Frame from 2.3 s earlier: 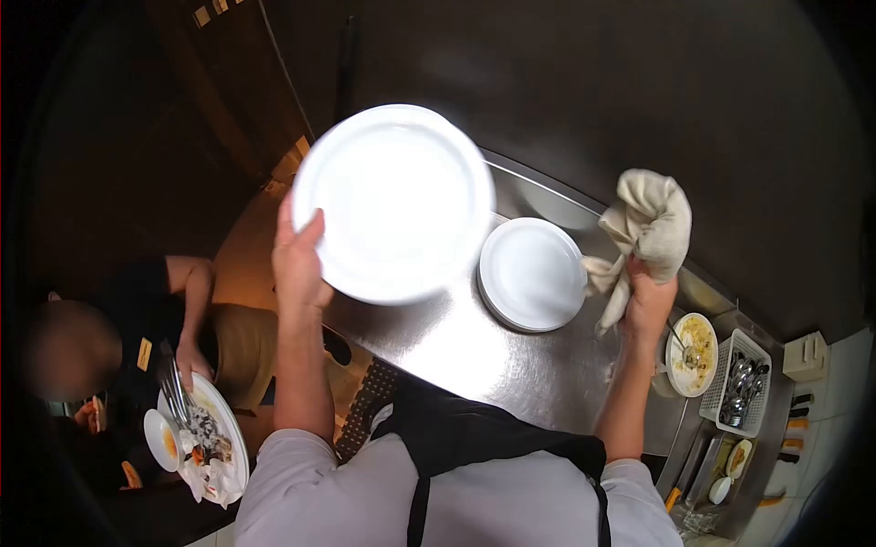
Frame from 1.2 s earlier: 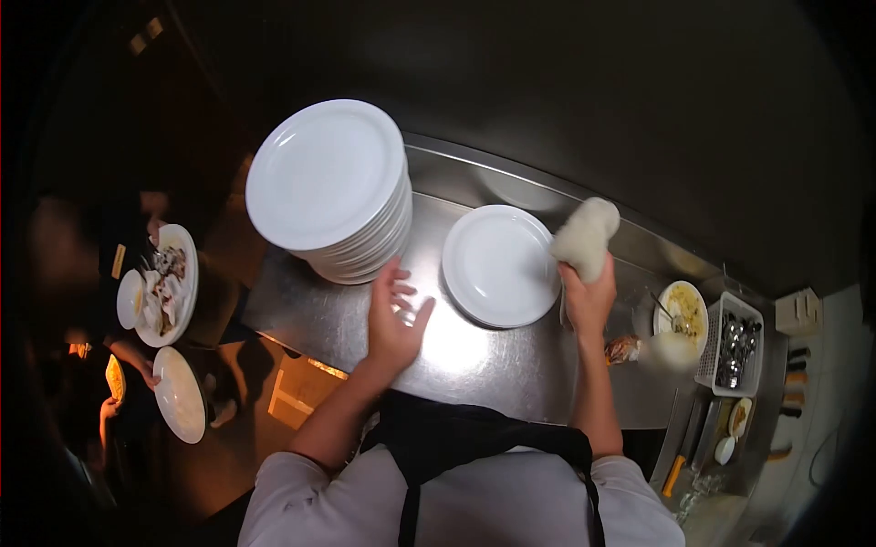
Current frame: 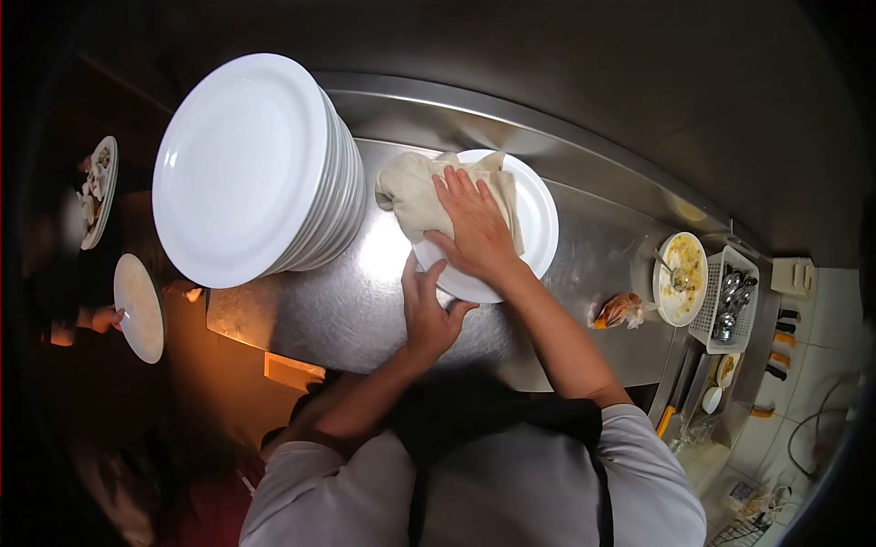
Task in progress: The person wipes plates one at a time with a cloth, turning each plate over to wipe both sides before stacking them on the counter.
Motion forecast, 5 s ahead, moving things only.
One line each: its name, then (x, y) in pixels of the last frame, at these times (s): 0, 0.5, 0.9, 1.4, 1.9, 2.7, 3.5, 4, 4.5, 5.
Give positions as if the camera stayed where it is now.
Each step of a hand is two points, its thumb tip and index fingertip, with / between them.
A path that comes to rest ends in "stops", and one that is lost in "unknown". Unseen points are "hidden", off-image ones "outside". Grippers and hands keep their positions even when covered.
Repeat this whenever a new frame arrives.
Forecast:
beige cloth: (427, 194) (429, 208) (516, 215) (444, 290) (420, 237) (567, 172) (601, 71) (619, 76) (614, 78) (687, 135)
white dinner plate: (490, 226) (490, 226) (490, 226) (490, 226) (490, 226) (525, 197) (570, 204) (543, 197) (532, 195) (624, 97)
left hand: (474, 303)/(440, 261) (475, 299)/(425, 255) (480, 303)/(420, 258) (473, 316)/(460, 277) (477, 291)/(430, 244) (484, 180)/(469, 160) (563, 119)/(565, 134) (570, 140)/(571, 159) (574, 125)/(570, 151) (635, 33)/(607, 14)
right hand: (429, 235)/(440, 177) (433, 237)/(446, 195) (516, 249)/(529, 210) (469, 317)/(467, 273) (438, 273)/(433, 225) (575, 204)/(594, 177) (598, 131)/(578, 118) (610, 135)/(592, 126) (605, 131)/(589, 113) (663, 126)/(657, 127)

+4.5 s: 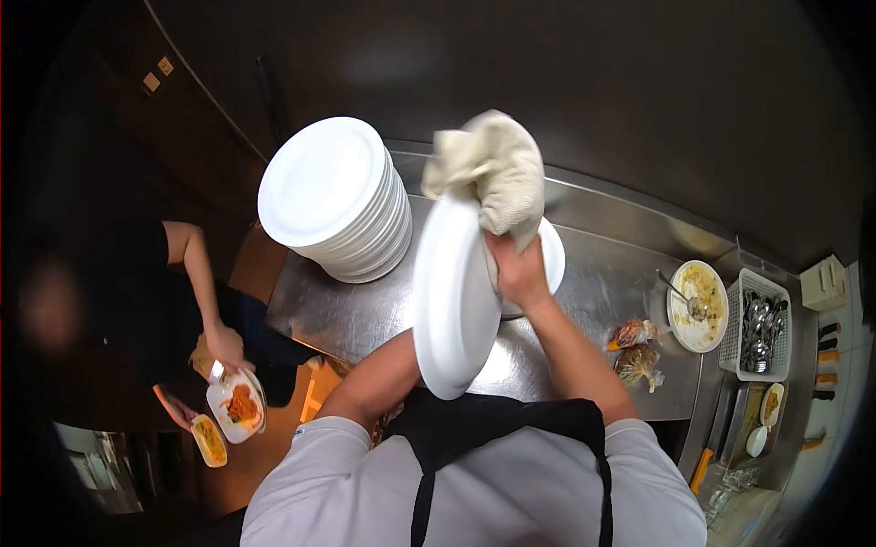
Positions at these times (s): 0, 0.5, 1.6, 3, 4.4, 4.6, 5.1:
beige cloth: (498, 171) (644, 175) (497, 146) (545, 198) (536, 214) (549, 210) (516, 161)
white dinner plate: (456, 294) (551, 163) (479, 243) (335, 173) stops
white dinner plate: (545, 257) (545, 257) (545, 257) (545, 257) (506, 237) (514, 233) (476, 249)
left hand: (482, 223)/(496, 240) (519, 97)/(496, 80) (433, 223)/(428, 196) (448, 271)/(430, 238) (465, 231)/(455, 224) (470, 223)/(461, 217) (508, 216)/(514, 223)
right hand: (484, 241)/(478, 219) (606, 178)/(609, 174) (527, 159)/(544, 121) (529, 232)/(553, 207) (543, 244)/(561, 219) (550, 240)/(572, 216) (502, 207)/(501, 192)

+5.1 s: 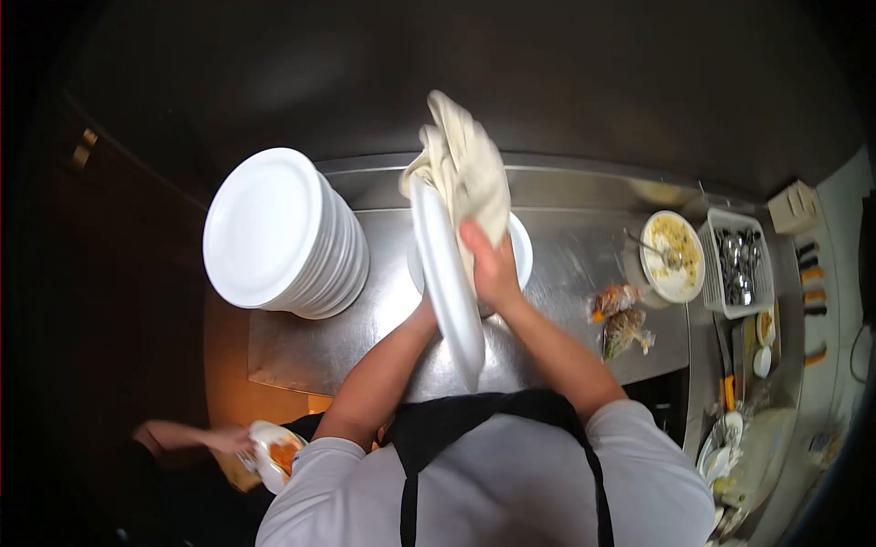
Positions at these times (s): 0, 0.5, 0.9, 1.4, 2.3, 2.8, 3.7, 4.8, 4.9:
beige cloth: (465, 171) (479, 222) (654, 223) (504, 139) (527, 211) (516, 199) (455, 214) (515, 211) (518, 210)
white dinner plate: (446, 284) (436, 303) (527, 232) (471, 276) (228, 258) (247, 234) stops
white dinner plate: (509, 254) (509, 254) (509, 254) (509, 254) (509, 254) (509, 254) (509, 254) (469, 259) (467, 263)
left hand: (467, 232)/(474, 236) (443, 238)/(463, 248) (455, 225)/(440, 205) (417, 310)/(411, 275) (206, 304)/(187, 291) (226, 273)/(189, 276) (464, 312)/(401, 280) (421, 229)/(413, 234) (421, 223)/(418, 233)
right hand: (463, 230)/(455, 210) (458, 285)/(453, 251) (604, 246)/(606, 226) (514, 240)/(499, 172) (512, 238)/(519, 213) (506, 219)/(519, 208) (466, 240)/(478, 205) (521, 241)/(537, 209) (525, 244)/(532, 216)

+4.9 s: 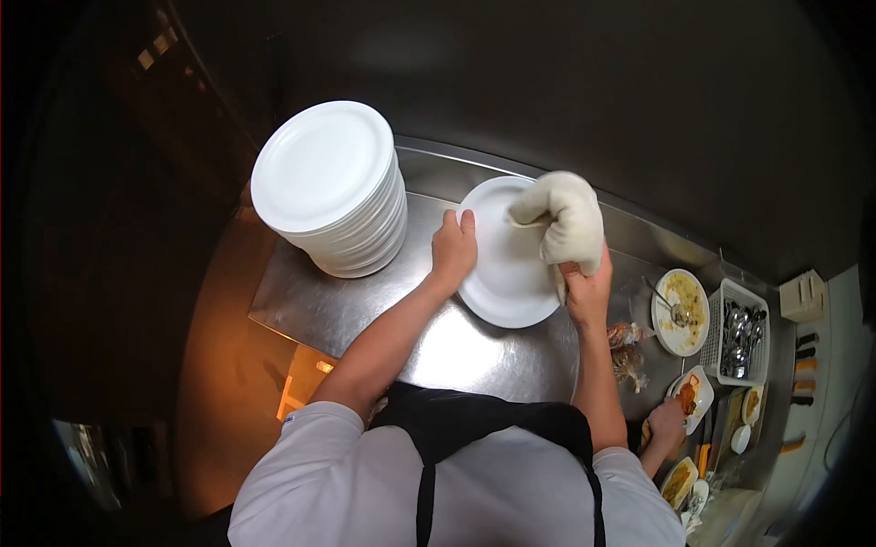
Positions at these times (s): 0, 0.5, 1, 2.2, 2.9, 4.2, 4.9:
beige cloth: (565, 219) (491, 265) (457, 266) (696, 223) (590, 167) (559, 247) (422, 282)
white dinner plate: (512, 252) (465, 187) (438, 260) (581, 180) (479, 261) (296, 182) (295, 186)
left hand: (469, 213)/(462, 223) (480, 235)/(489, 248) (481, 242)/(491, 254) (569, 85)/(521, 76) (429, 274)/(438, 230) (235, 232)/(214, 219) (451, 318)/(431, 279)
right hand: (565, 250)/(576, 228) (462, 317)/(464, 270) (457, 312)/(469, 243) (633, 241)/(632, 226) (551, 248)/(558, 199) (541, 270)/(554, 250) (434, 318)/(435, 289)

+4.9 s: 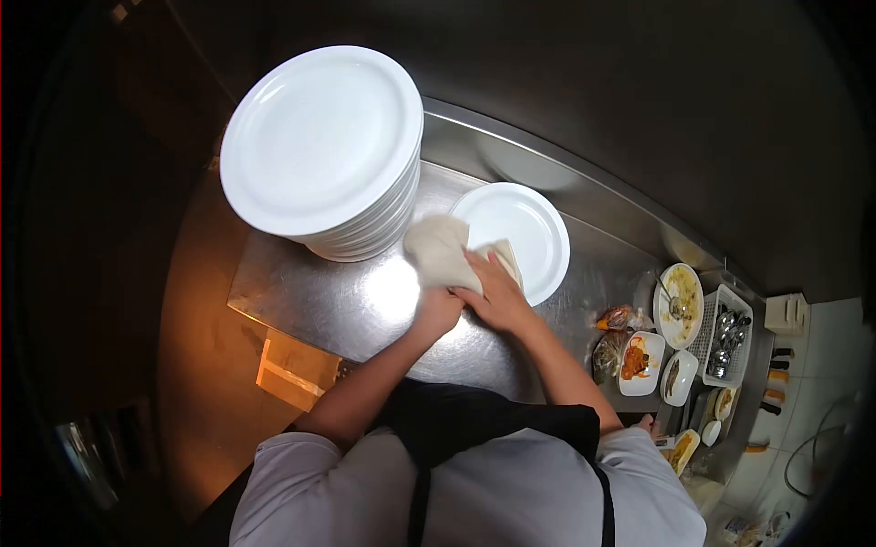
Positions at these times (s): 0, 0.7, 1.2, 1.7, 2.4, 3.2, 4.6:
beige cloth: (446, 253) (451, 269) (540, 213) (617, 207) (605, 182) (625, 255) (623, 236)
white dinner plate: (509, 243) (509, 243) (504, 241) (518, 253) (515, 310) (572, 180) (273, 162)
left hand: (467, 290)/(451, 248) (453, 290)/(453, 264) (460, 241)/(450, 231) (483, 204)/(476, 214) (540, 264)/(538, 241) (558, 247)/(533, 207) (223, 226)/(200, 193)
right hand: (458, 294)/(460, 261) (465, 306)/(461, 273) (547, 247)/(568, 224) (619, 257)/(626, 222) (583, 264)/(566, 239) (607, 242)/(591, 224) (608, 256)/(607, 227)

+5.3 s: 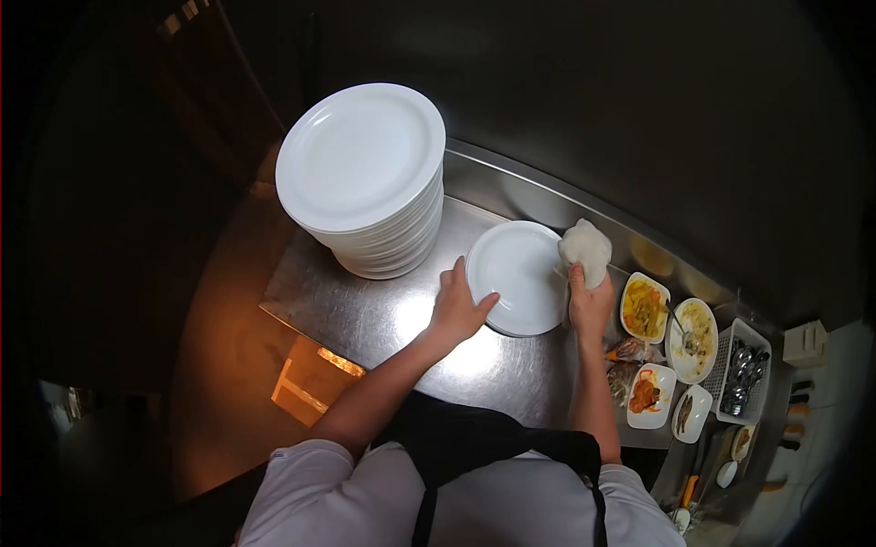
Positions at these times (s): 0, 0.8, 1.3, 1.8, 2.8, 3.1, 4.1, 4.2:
beige cloth: (586, 252) (440, 298) (432, 277) (472, 278) (447, 317) (492, 286) (465, 289) (463, 289)
left hand: (485, 298)/(461, 260) (445, 342)/(418, 298) (444, 345)/(424, 303) (442, 347)/(412, 292) (427, 329)/(413, 287) (430, 309)/(412, 286) (431, 306)/(431, 296) (432, 291)/(433, 287)
right hand: (576, 262)/(586, 261) (443, 340)/(448, 309) (431, 309)/(438, 280) (486, 278)/(503, 238) (454, 334)/(473, 304) (478, 305)/(500, 273) (456, 310)/(467, 272) (449, 313)/(461, 277)

